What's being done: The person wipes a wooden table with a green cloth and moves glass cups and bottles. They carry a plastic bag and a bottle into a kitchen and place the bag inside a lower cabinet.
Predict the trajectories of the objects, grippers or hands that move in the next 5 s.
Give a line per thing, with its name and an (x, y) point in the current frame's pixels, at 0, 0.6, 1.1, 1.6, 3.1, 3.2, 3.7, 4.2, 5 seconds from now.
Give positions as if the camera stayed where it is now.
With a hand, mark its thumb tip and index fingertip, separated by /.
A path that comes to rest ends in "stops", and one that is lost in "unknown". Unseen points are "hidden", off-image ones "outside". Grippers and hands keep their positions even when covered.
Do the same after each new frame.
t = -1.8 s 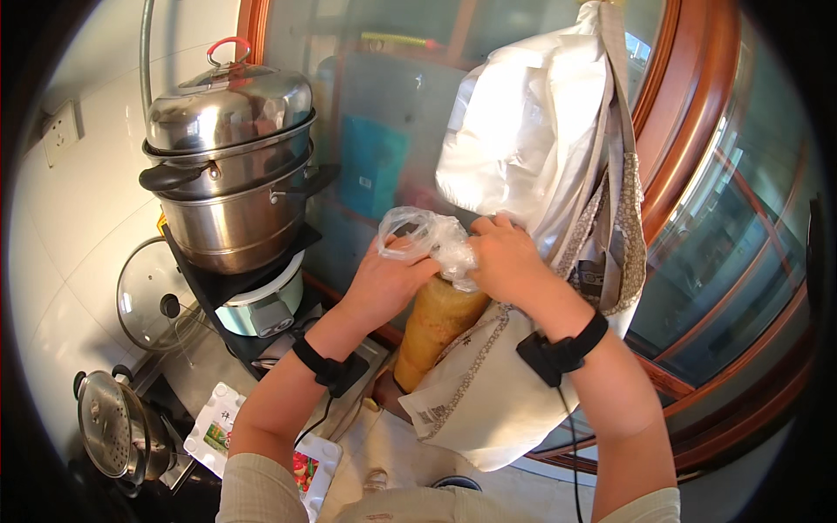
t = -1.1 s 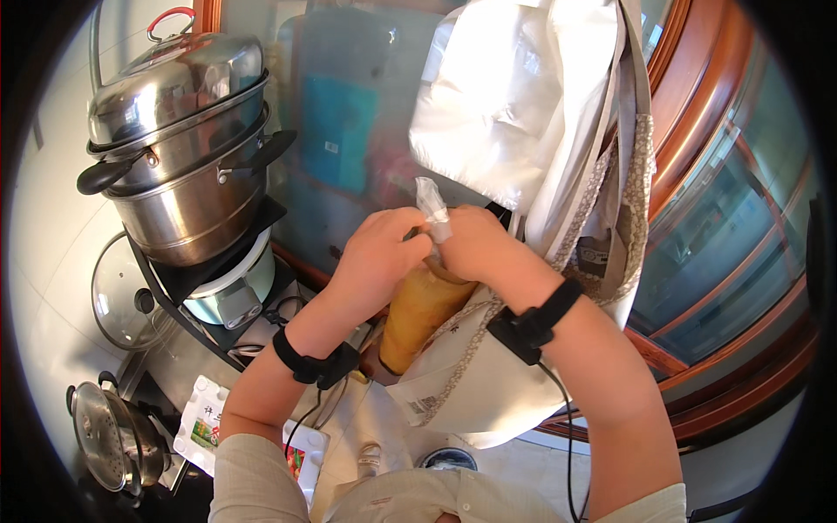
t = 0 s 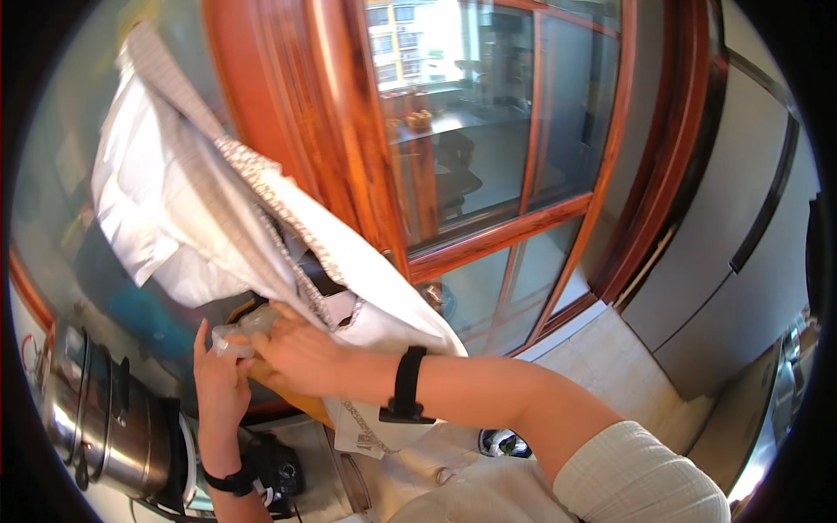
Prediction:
left hand: (243, 359)/(248, 343) (234, 363)/(232, 364) (215, 389)/(218, 365) (487, 425)/(483, 404) (557, 289)/(545, 290) (552, 298)/(542, 306) (519, 217)/(509, 220) (461, 210)/(449, 223) (447, 221)/(447, 242)
right hand: (265, 362)/(259, 340) (262, 372)/(268, 371) (409, 501)/(385, 490) (666, 426)/(668, 415) (586, 195)/(584, 195) (565, 183)/(561, 182) (494, 177)/(480, 175) (420, 187)/(405, 181) (443, 180)/(425, 179)

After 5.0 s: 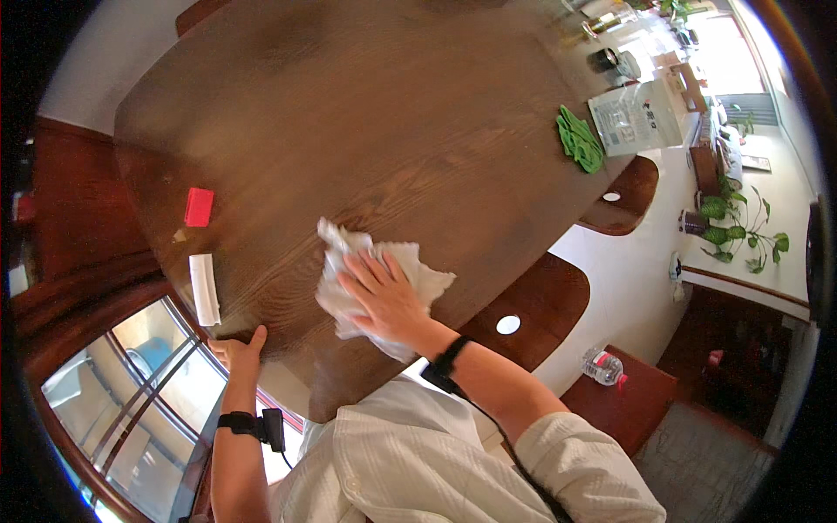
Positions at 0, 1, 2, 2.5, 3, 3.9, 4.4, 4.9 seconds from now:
white cloth: (379, 290) (339, 270) (339, 270) (339, 270) (339, 270) (230, 387) (240, 406) (219, 388)
green cloth: (579, 139) (510, 117) (446, 116) (438, 244) (431, 231) (336, 324) (280, 172) (340, 345)
left hand: (263, 327)/(209, 337) (255, 349)/(202, 355) (273, 328)/(211, 336) (268, 324)/(209, 336) (262, 320)/(206, 336) (216, 395)/(196, 375) (228, 411)/(216, 389) (208, 396)/(196, 372)
right hand: (348, 323)/(335, 276) (505, 126)/(519, 128) (450, 131)/(463, 117) (450, 250)/(458, 223) (438, 235)/(449, 206) (356, 340)/(345, 309) (309, 174)/(306, 145) (360, 351)/(338, 340)

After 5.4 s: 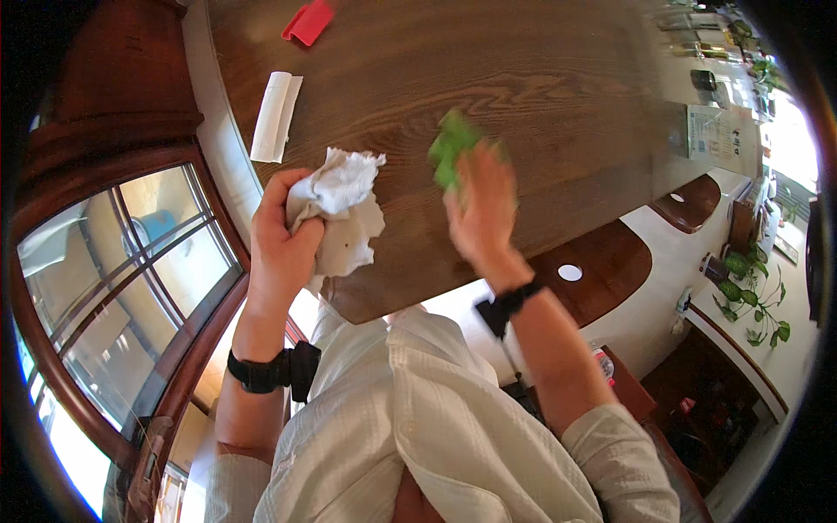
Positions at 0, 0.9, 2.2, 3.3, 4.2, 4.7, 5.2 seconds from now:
white cloth: (339, 207) (481, 197) stops
green cloth: (458, 149) (534, 198) (423, 70) (483, 48) outside outside outside
white paper roll: (276, 116) (283, 107) (215, 98) hidden hidden hidden hidden
left hand: (319, 215)/(322, 173) (282, 127)/(261, 101) (230, 106)/(236, 83) unknown
right hand: (455, 187)/(467, 151) (514, 210)/(541, 198) (423, 85)/(446, 59) (472, 41)/(499, 36) outside outside outside

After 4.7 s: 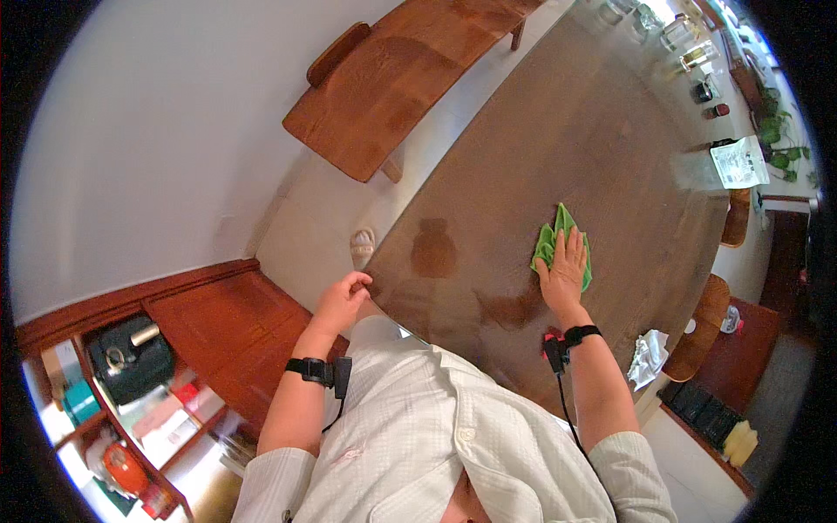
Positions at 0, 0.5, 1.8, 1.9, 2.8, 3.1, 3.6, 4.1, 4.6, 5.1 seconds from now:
green cloth: (561, 248) (456, 271) (528, 140) (561, 128) (494, 312) (549, 206) (459, 349) (552, 332) (558, 405) (554, 309)
red plastic phone stand: (549, 343) (549, 343) (549, 343) (549, 343) (549, 343) (549, 343) (549, 343) (595, 258) (594, 242) (599, 249)
left hand: (364, 288)/(367, 276) (288, 220)/(293, 215) (561, 32)/(549, 22) (568, 31)/(553, 19) (574, 33)/(556, 18) (607, 89)/(620, 80) (548, 341)/(545, 372) (590, 258)/(606, 272) (586, 242)/(604, 247) (589, 246)/(605, 249)
right hand: (539, 255)/(562, 227) (431, 281)/(457, 250) (505, 127)/(529, 120) (540, 118)/(562, 114) (507, 285)/(498, 319) (537, 196)/(555, 224) (466, 334)/(456, 362) (552, 308)/(557, 337) (551, 399)/(555, 418) (548, 296)/(562, 308)

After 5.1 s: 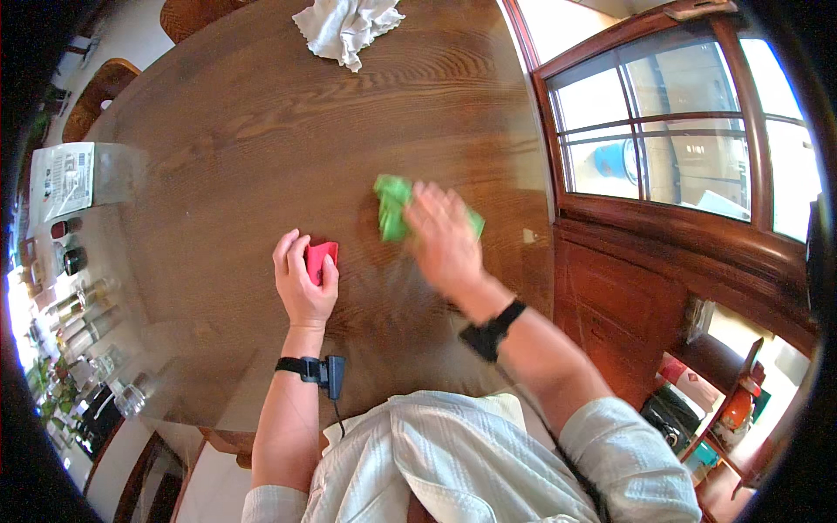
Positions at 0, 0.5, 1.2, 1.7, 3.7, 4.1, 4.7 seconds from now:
green cloth: (418, 209) (528, 171) (532, 249) (462, 301) (293, 342) (297, 314) (176, 190)
red plastic phone stand: (322, 261) (332, 250) (329, 240) (457, 220) (447, 212) stops
left hand: (324, 254)/(305, 235) (335, 242)/(313, 227) (334, 232)/(313, 218) (452, 216)/(461, 193) (184, 391)/(188, 395) (175, 402)/(190, 398) (172, 409)/(188, 409)
right hand: (413, 232)/(407, 200) (513, 191)/(530, 167) (514, 270)/(528, 250) (454, 323)/(459, 300) (294, 359)/(305, 346) (303, 336)/(302, 324) (181, 210)/(180, 189)

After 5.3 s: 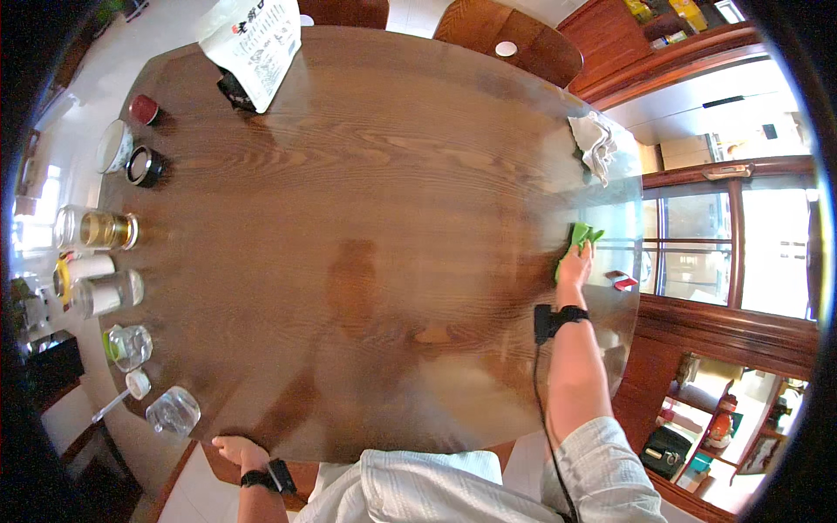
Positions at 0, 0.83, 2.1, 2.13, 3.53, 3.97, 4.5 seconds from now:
green cloth: (579, 246) (240, 284) (546, 321) (548, 321) (271, 366) (538, 378) (332, 273)
left hand: (214, 433)/(227, 437) (221, 441)/(231, 442) (218, 428)/(231, 431) (217, 427)/(231, 430) (215, 428)/(221, 420) (203, 419)/(216, 414) (193, 409)/(208, 410)
right hand: (576, 235)/(585, 232) (253, 288)/(235, 282) (541, 307)/(549, 294) (542, 309)/(552, 297) (273, 382)/(268, 364) (538, 376)/(554, 373) (337, 289)/(338, 260)

